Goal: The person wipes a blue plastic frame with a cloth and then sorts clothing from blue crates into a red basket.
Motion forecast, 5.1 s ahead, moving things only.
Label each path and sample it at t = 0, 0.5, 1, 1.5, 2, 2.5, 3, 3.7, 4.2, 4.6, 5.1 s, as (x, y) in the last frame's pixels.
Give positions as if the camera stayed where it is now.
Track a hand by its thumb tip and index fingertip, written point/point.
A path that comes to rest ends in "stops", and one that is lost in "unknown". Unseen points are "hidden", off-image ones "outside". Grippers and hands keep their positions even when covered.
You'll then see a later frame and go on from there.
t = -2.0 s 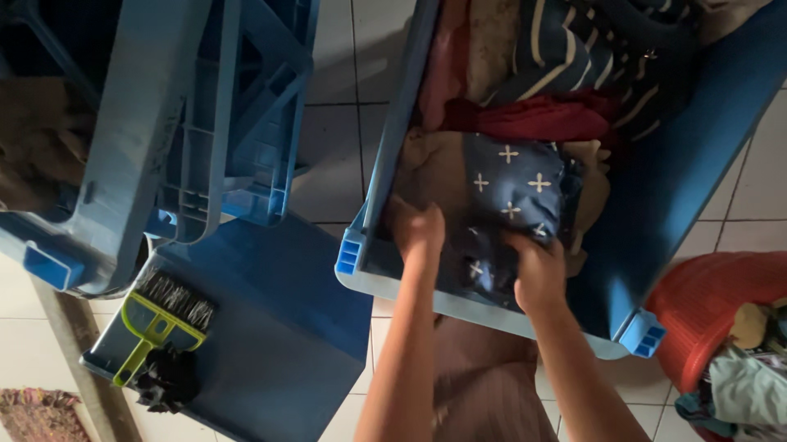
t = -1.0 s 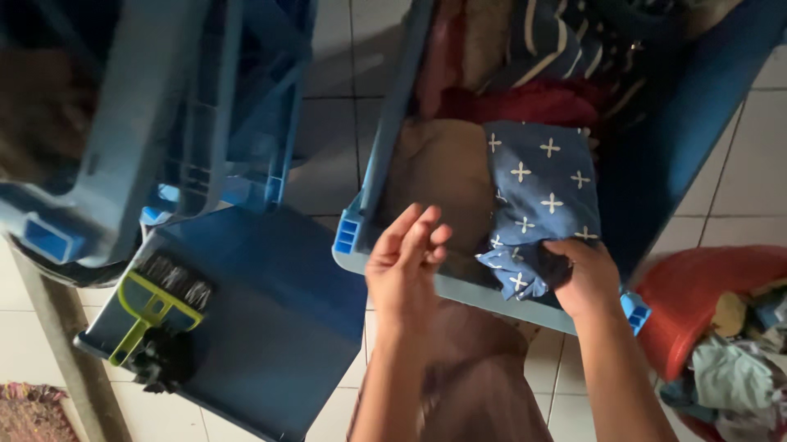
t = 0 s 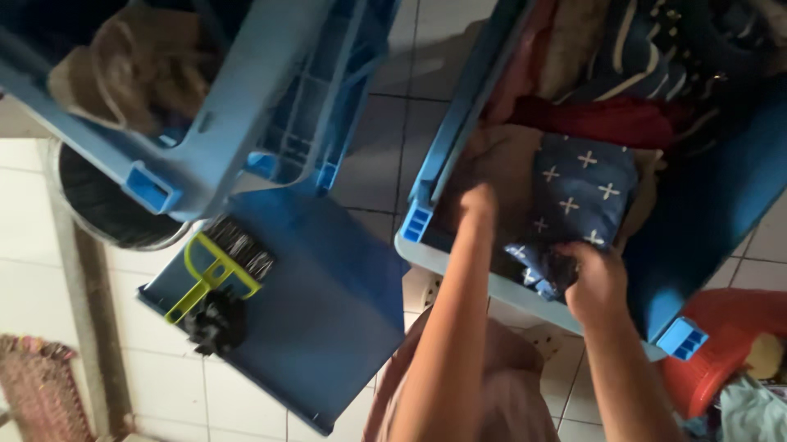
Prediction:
blue cloth with white crosses: (578, 209) (577, 207) (583, 207) (567, 307) outside outside outside stops
folded cream garment: hidden (455, 197) (470, 184) (624, 221) outside outside outside stops
yellow and maroon clothes bundle: (514, 169) (514, 169) (514, 169) (514, 169) (514, 169) (514, 169) (514, 169) (514, 169) (514, 169) (550, 198) (586, 213)
left hand: (494, 191)/(485, 189) (456, 176)/(439, 177) (484, 180)/(468, 193) (606, 314)/(627, 274) outside outside outside (560, 241)/(556, 223) (522, 229)/(526, 217) (522, 221)/(522, 208) (572, 196)/(566, 179)
right hand: (573, 266)/(561, 248) (570, 268)/(562, 250) (573, 255)/(581, 235) (612, 237)/(615, 216) outside outside outside (677, 296)/(656, 270) (558, 222)/(563, 224) (560, 222)/(563, 226) (593, 231)/(584, 234)

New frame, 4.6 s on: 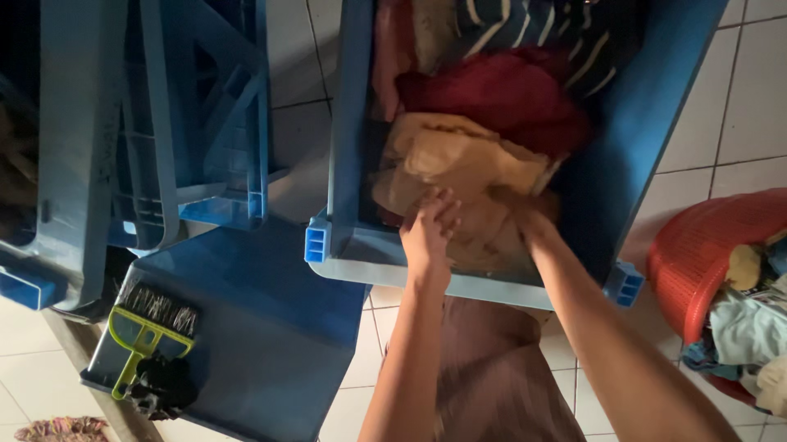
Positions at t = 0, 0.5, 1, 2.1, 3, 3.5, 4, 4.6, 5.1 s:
yellow and maroon clothes bundle: (473, 166) (485, 181) (575, 288) outside outside outside hidden hidden hidden
stack of navy striped, beige and pink clothes: (516, 31) (516, 31) (516, 31) (516, 31) (516, 31) (516, 31) (516, 31) (516, 50) (542, 65)
left hand: (433, 202)/(437, 187) (455, 169)/(448, 152) (491, 180)/(473, 163) outside outside (592, 232)/(586, 199) (431, 134)/(400, 121) (423, 70)/(433, 94) (405, 113)/(413, 108)
right hand: (492, 186)/(501, 188) (509, 192)/(508, 195) (596, 275)/(569, 269) outside outside (718, 267)/(689, 236) (565, 94)/(546, 93) (564, 51)/(549, 56) (561, 120)/(605, 87)

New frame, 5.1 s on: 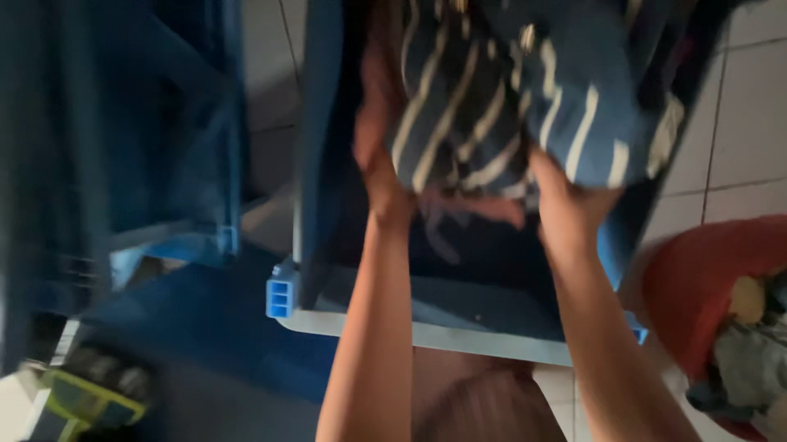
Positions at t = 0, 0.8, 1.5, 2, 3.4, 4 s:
stack of navy striped, beige and pink clothes: (516, 98) outside outside outside outside outside
left hand: (380, 144)/(389, 138) outside outside outside outside outside
right hand: (538, 156)/(583, 121) outside outside outside outside outside

